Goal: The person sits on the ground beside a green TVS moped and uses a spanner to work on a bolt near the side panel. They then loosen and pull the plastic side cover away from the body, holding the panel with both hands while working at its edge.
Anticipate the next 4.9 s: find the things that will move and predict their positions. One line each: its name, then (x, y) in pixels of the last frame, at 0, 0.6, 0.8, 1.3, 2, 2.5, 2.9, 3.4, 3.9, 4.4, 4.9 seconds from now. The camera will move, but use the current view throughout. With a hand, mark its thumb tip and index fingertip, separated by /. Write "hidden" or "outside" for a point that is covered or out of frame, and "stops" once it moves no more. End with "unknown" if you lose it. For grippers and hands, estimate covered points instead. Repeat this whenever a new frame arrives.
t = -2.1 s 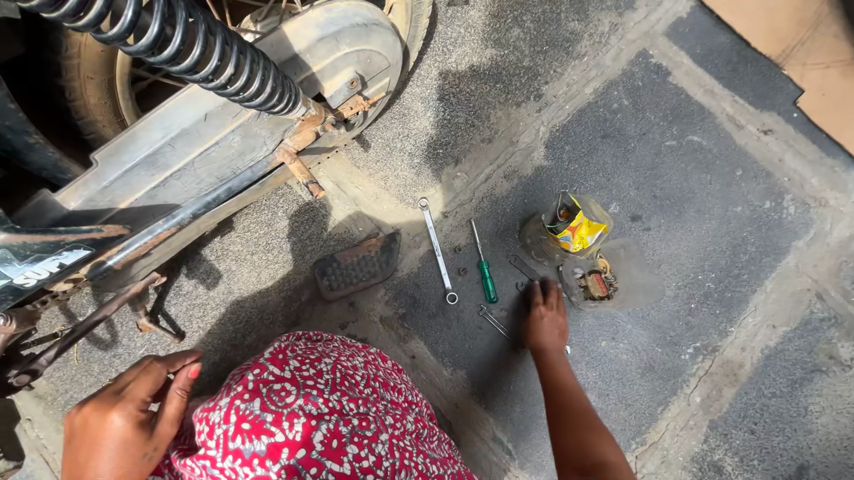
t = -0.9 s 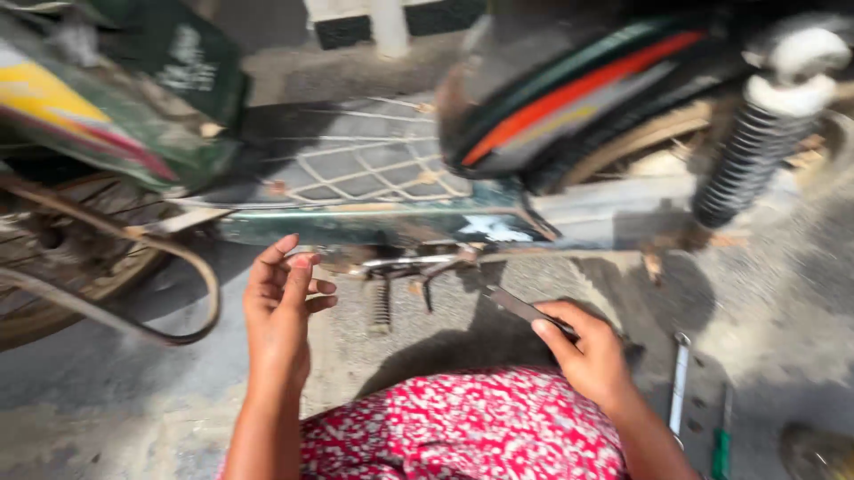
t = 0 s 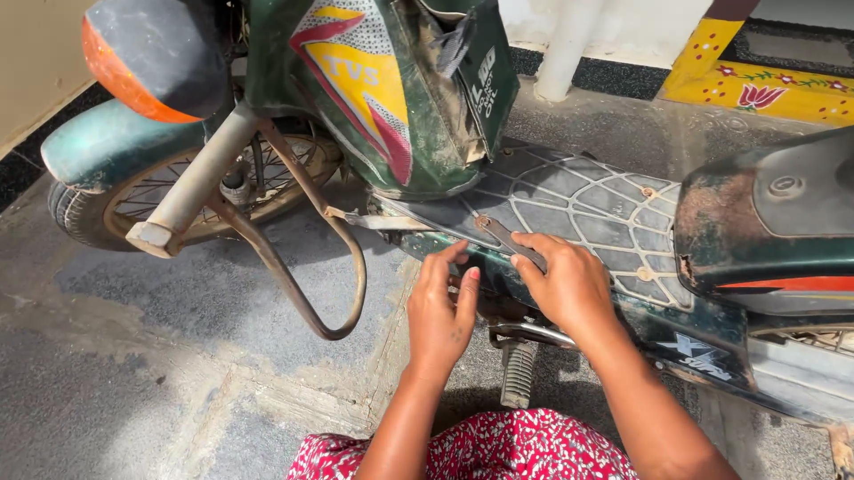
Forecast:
flat dark open-ended spanner: (515, 244) (528, 225) (522, 209) (530, 184) (529, 253) (534, 225) (519, 179) (526, 260) (535, 236) (509, 203) (524, 256)
left hand: (475, 269)/(463, 243) (476, 268)/(468, 243) (474, 267)/(468, 245) (470, 257)/(469, 247) (465, 258)/(466, 247) (461, 259)/(463, 251) (465, 257)/(466, 249) (456, 260)/(458, 250) stops
right hand: (514, 260)/(516, 237) (536, 236)/(526, 216) (532, 211)/(514, 194) (541, 196)/(530, 171) (533, 275)/(540, 251) (551, 227)/(544, 205) (538, 183)/(522, 165) (528, 282)/(535, 261) (543, 251)/(543, 229) (526, 202)/(507, 189) (528, 281)/(536, 257)

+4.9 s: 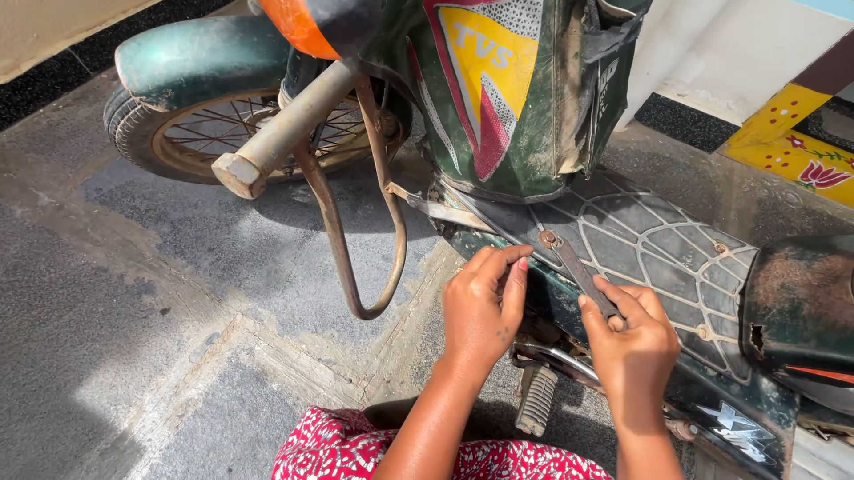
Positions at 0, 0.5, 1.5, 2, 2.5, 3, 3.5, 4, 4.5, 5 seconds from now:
flat dark open-ended spanner: (580, 275) (570, 278) (582, 212) (631, 253) (586, 275) (592, 274) (584, 274) (597, 231) (612, 275) (580, 273)
left hand: (523, 262)/(528, 252) (517, 260)/(522, 250) (534, 268)/(538, 259) (530, 273)/(535, 265) (528, 272)/(535, 263) (526, 270)/(530, 263) (525, 264)/(528, 254) (171, 238)/(193, 194) (159, 250)/(185, 221) (171, 246)/(192, 223)
right hand: (583, 302)/(597, 279) (565, 301)/(583, 285) (604, 211)/(588, 194) (639, 275)/(640, 254) (589, 303)/(600, 273) (596, 297)/(607, 275) (585, 294)/(595, 275) (615, 231)/(605, 212) (610, 294)/(618, 270) (575, 296)/(590, 278)

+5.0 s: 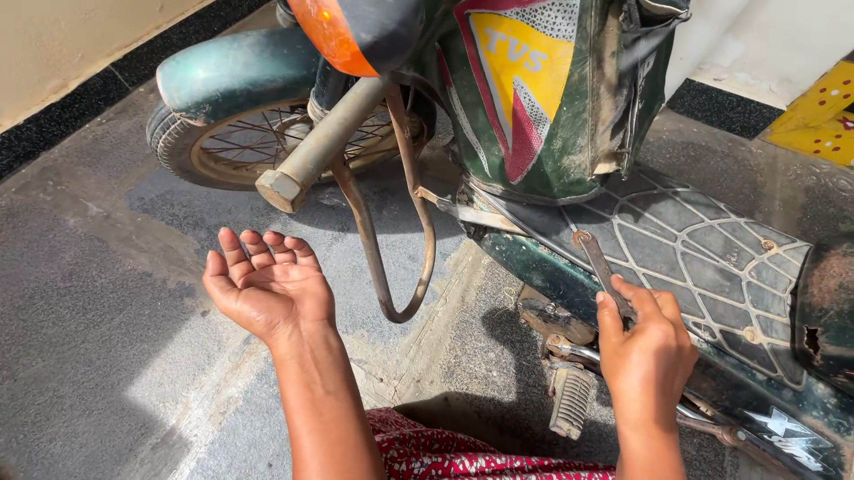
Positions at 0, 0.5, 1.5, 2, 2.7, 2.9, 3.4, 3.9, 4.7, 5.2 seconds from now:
flat dark open-ended spanner: (606, 276) (605, 280) (605, 231) (631, 282) (597, 281) (614, 269) (604, 213) (664, 206) (601, 280) (626, 208)
left hand: (209, 255)/(227, 233) (225, 252)/(242, 234) (231, 247)/(242, 235) (228, 249)/(238, 236) (234, 247)/(244, 235) (239, 248)/(248, 236) (230, 248)/(242, 230) (233, 248)/(245, 231) (240, 250)/(252, 235) (243, 247)/(254, 230)
right hand: (602, 299)/(617, 282) (600, 308)/(618, 290) (657, 233)/(618, 216) (634, 305)/(643, 280) (594, 304)/(610, 286) (617, 293)/(628, 273) (619, 207)/(607, 190) (692, 236)/(700, 206) (603, 295)/(626, 282) (646, 200)/(642, 182)

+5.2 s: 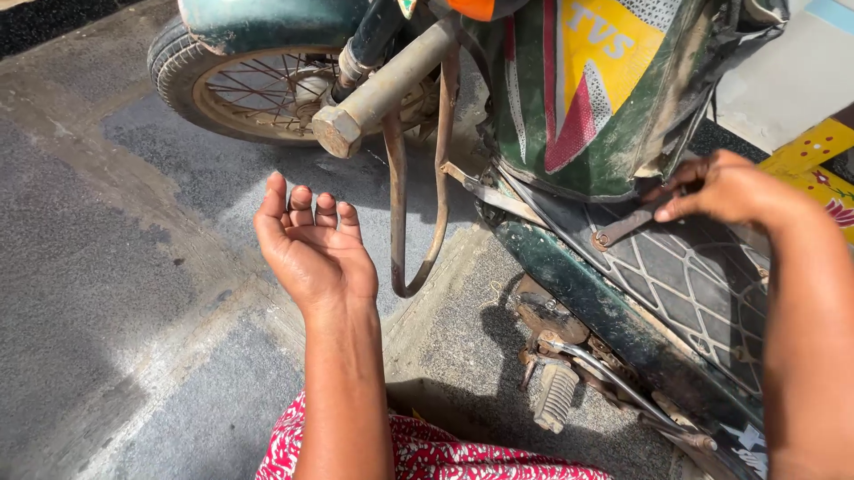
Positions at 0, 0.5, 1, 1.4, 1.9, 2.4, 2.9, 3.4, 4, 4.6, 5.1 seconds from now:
flat dark open-ended spanner: (640, 217) (637, 233) (641, 231) (633, 223) (662, 230) (667, 255) (617, 280) (608, 282) (635, 230) (648, 249) (670, 303)
left hand: (267, 193)/(278, 178) (263, 193)/(273, 177) (262, 197)/(271, 181) (271, 196)/(280, 182) (271, 197)/(279, 181) (273, 198)/(282, 182) (278, 196)/(286, 182) (282, 193)/(290, 181) stops
right hand: (663, 213)/(660, 195) (703, 251)/(657, 218) (687, 228)/(665, 212) (686, 214)/(680, 205) (696, 247)/(698, 215) (686, 277)/(676, 260) (634, 314)/(626, 295) (590, 304)/(614, 286) (656, 236)/(649, 213) (675, 261)/(673, 255) (657, 326)/(672, 294)

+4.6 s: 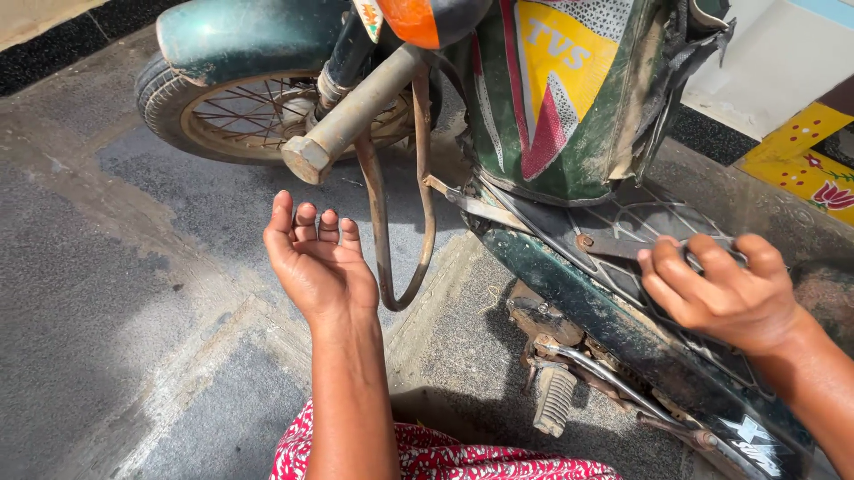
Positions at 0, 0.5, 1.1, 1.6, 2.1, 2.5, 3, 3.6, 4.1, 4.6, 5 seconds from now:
flat dark open-ended spanner: (632, 249) (664, 301) (607, 286) (605, 286) (596, 280) (597, 286) (603, 285) (605, 286) (614, 280) (628, 241) (625, 229)
left hand: (276, 212)/(285, 196) (275, 210)/(283, 197) (277, 209)/(285, 197) (276, 212)/(283, 198) (280, 209)/(290, 196) (281, 209)/(289, 197) (281, 211)/(288, 199) (281, 212)/(288, 199) (283, 214)/(291, 203) (293, 210)/(299, 196) (293, 208)/(296, 190)
right hand: (659, 260)/(657, 254) (651, 325)/(664, 292) (595, 310)/(618, 283) (595, 311)/(618, 284) (580, 304)/(602, 280) (580, 304)/(603, 279) (587, 306)/(608, 286) (587, 302)/(613, 279) (603, 296)/(612, 273) (629, 249)/(624, 234) (646, 229)/(637, 216)

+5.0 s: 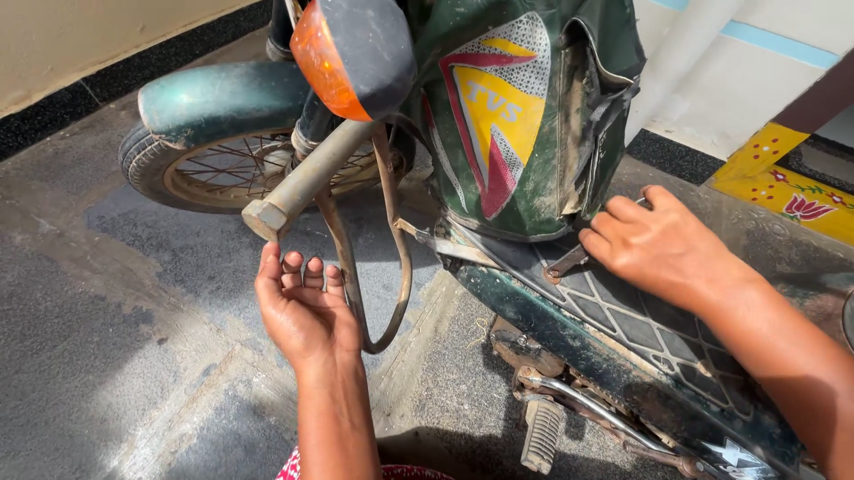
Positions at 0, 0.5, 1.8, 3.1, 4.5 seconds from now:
flat dark open-ended spanner: (578, 255) (660, 253) (676, 298) stops
left hand: (267, 260)/(271, 242) (249, 270)/(254, 252) (506, 285)/(503, 277) (471, 256)/(486, 273) (476, 256)/(490, 275)
right hand: (606, 249)/(597, 238) (660, 269)/(677, 248) (547, 270)/(566, 270) (558, 277)/(571, 272) (562, 281)/(562, 264)

